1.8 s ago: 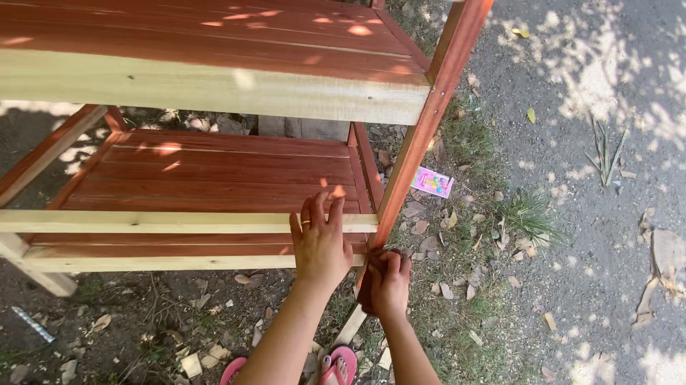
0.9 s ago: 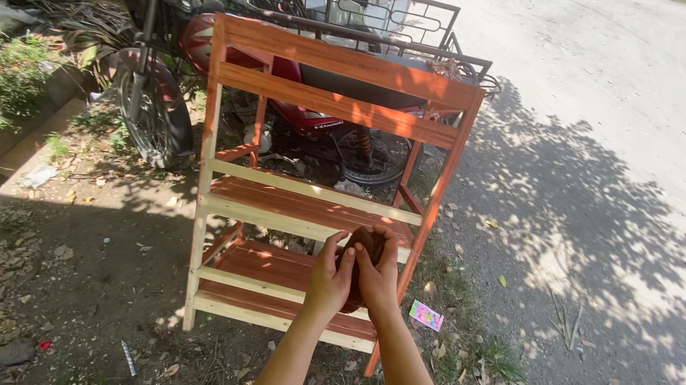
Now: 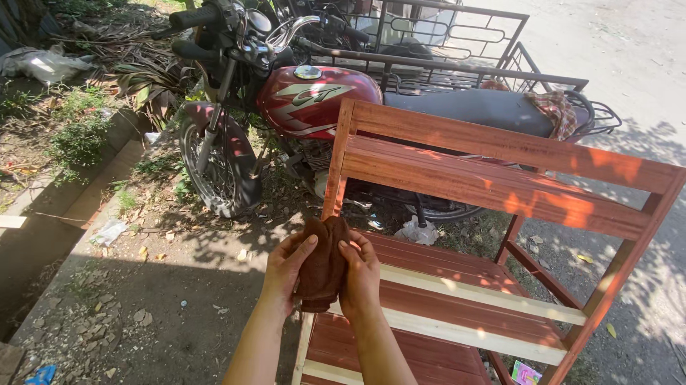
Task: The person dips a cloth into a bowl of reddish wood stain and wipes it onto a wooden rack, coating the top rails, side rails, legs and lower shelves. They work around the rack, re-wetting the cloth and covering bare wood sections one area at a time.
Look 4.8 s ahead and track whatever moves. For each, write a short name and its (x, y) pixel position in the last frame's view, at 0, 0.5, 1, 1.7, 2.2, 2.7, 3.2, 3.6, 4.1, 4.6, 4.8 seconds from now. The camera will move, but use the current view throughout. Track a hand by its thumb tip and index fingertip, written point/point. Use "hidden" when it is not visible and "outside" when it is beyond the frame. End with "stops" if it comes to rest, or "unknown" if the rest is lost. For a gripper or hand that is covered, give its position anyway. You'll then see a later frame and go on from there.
brown stain-soaked cloth: (322, 263) (310, 172) (352, 119) (346, 130) (328, 221) (316, 303) (322, 192) (326, 188) (311, 315) (321, 260) (313, 241)
left hand: (314, 239)/(313, 234) (328, 169)/(305, 167) (359, 133)/(338, 89) (361, 142)/(347, 113) (341, 237)/(338, 213) (327, 316)/(322, 292) (332, 182)/(322, 172) (332, 190)/(318, 178) (316, 309)/(303, 295) (322, 238)/(311, 231) (322, 235)/(306, 227)
right hand: (342, 245)/(346, 234) (352, 193)/(350, 191) (377, 180)/(374, 177) (390, 191)/(387, 185) (377, 231)/(375, 226) (353, 287)/(351, 284) (349, 288)/(346, 283) (364, 265)/(360, 260) (347, 289)/(344, 284) (346, 328)/(343, 323) (347, 303)/(347, 292)

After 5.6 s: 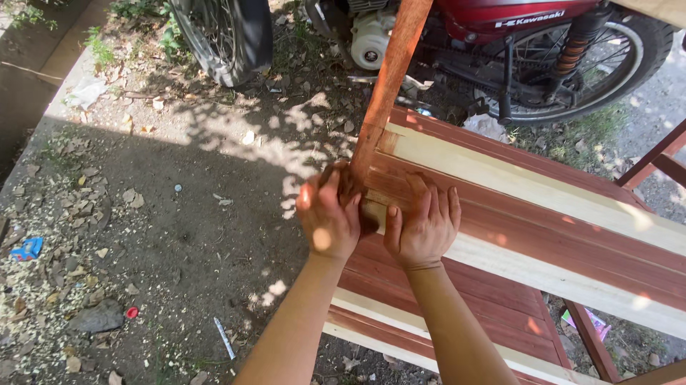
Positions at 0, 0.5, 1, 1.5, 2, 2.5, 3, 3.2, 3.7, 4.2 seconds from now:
brown stain-soaked cloth: (352, 201) (329, 240) (340, 219) (303, 326) (334, 259) (329, 279) (280, 376) (293, 348) (337, 281) (334, 284)
left hand: (356, 188)/(335, 171) (336, 233)/(320, 220) (347, 219)/(328, 200) (308, 314)/(296, 299) (348, 254)/(334, 242) (341, 269)/(336, 263) (275, 356)/(262, 355) (292, 336)/(281, 326) (283, 328)/(282, 323) (307, 283)/(312, 278)
right hand: (395, 200)/(412, 169) (395, 191)/(415, 167) (399, 196)/(410, 174) (387, 319)/(394, 304) (372, 343)/(379, 338) (366, 365)/(364, 358) (343, 363)/(340, 352) outside/(305, 339) (328, 285)/(333, 275) (336, 283)/(348, 277)

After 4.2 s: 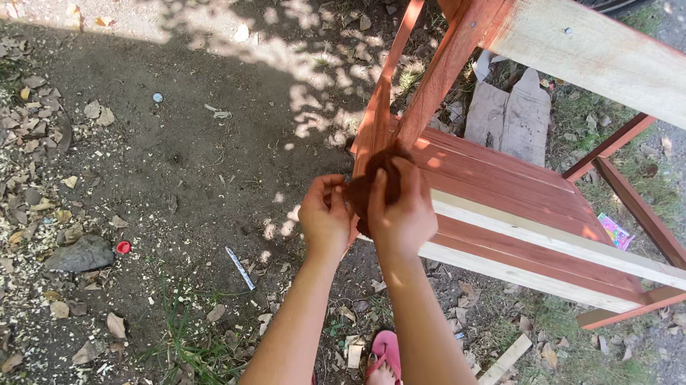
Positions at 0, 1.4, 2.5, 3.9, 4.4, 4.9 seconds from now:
brown stain-soaked cloth: (376, 185) (347, 243) (335, 265) (360, 268) (350, 271) (341, 276)
left hand: (337, 191)/(342, 185) (316, 231)/(320, 225) (315, 251)/(318, 242) (323, 276)/(327, 268) (333, 252)/(332, 237) (342, 241)/(331, 220)
right hand: (380, 183)/(393, 176) (348, 239)/(355, 238) (335, 255)/(341, 250) (365, 258)/(380, 244) (360, 238)/(355, 227) (355, 240)/(356, 232)

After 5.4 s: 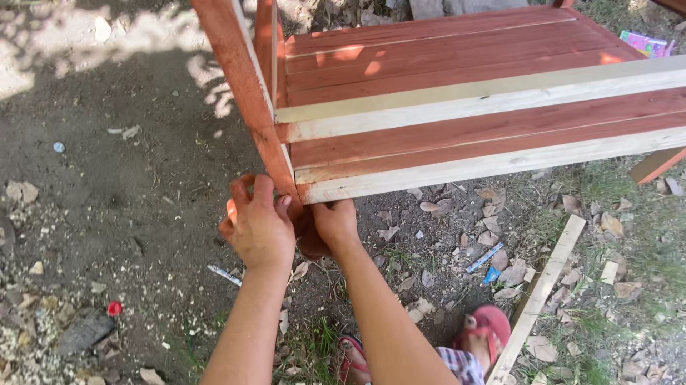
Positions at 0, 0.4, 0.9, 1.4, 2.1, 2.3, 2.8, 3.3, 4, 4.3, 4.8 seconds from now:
brown stain-soaked cloth: (311, 233) (302, 238) (316, 208) (311, 228) (296, 194) (291, 197) (299, 198) (311, 219) (303, 184) (295, 187) (310, 202)
left hand: (285, 201)/(272, 187) (276, 197)/(260, 183) (262, 174)/(244, 159) (240, 148)/(224, 148) (261, 167)/(247, 151) (264, 165)/(252, 148) (263, 162)/(248, 146) (263, 159)/(247, 143) (263, 160)/(251, 144) (262, 158)/(251, 143) (219, 144)/(197, 139)
right hand: (312, 196)/(321, 186) (304, 207)/(302, 194) (296, 210)/(292, 183) (302, 200)/(297, 178) (292, 175)/(295, 158) (289, 176)/(292, 154) (289, 165)/(282, 151) (301, 194)/(299, 178) (297, 162)/(298, 148) (281, 159)/(279, 151) (299, 184)/(301, 161)

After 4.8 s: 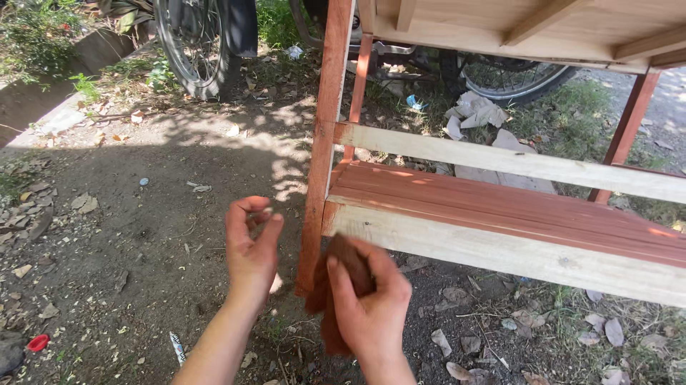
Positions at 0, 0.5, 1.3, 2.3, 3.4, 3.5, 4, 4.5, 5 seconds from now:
brown stain-soaked cloth: (338, 291) (455, 247) (388, 237) (378, 231) (408, 220) (450, 228) (441, 226) (384, 215) (349, 163)
left hand: (279, 219)/(265, 207) (322, 210)/(320, 209) (341, 203)/(345, 203) (329, 166)/(336, 153) (327, 171)/(337, 156) (336, 179)/(342, 164) (322, 159)/(324, 153) (291, 154)/(292, 129) (292, 155)/(298, 132)
right hand: (335, 266)/(345, 245) (424, 270)/(412, 245) (318, 242)/(317, 217) (310, 235)/(307, 214) (357, 235)/(359, 220) (401, 240)/(409, 224) (390, 235)/(390, 220) (336, 229)/(331, 213) (318, 125)/(331, 108)

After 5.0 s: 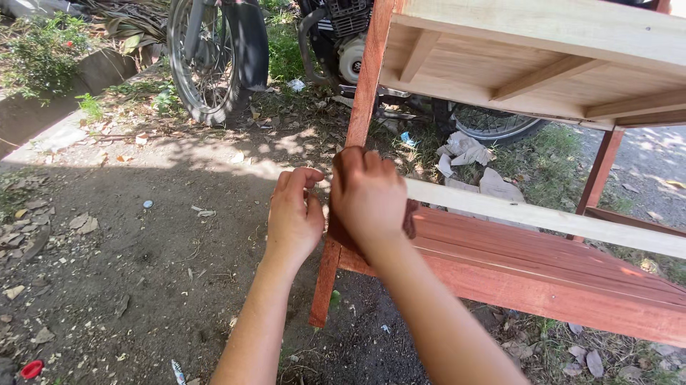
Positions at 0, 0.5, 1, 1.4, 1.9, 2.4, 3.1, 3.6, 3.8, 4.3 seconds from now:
brown stain-soaked cloth: (362, 209) (375, 275) (372, 259) (353, 215) (340, 216) (355, 230) (392, 224) (373, 234) (368, 230) (423, 228)
left hand: (309, 197)/(317, 178) (344, 203)/(347, 194) (379, 191)/(360, 176) (325, 163)/(309, 159) (321, 166)/(305, 165) (347, 199)/(338, 165) (366, 199)/(368, 196) (336, 174)/(335, 178) (361, 178)/(355, 180) (389, 226)/(382, 224)
right hand: (336, 174)/(349, 160) (343, 226)/(348, 216) (386, 207)/(385, 205) (426, 201)/(409, 206) (398, 220)/(392, 211) (400, 210)/(394, 191) (445, 188)/(444, 170) (427, 213)/(410, 207) (402, 224)/(381, 214) (434, 191)/(411, 176)

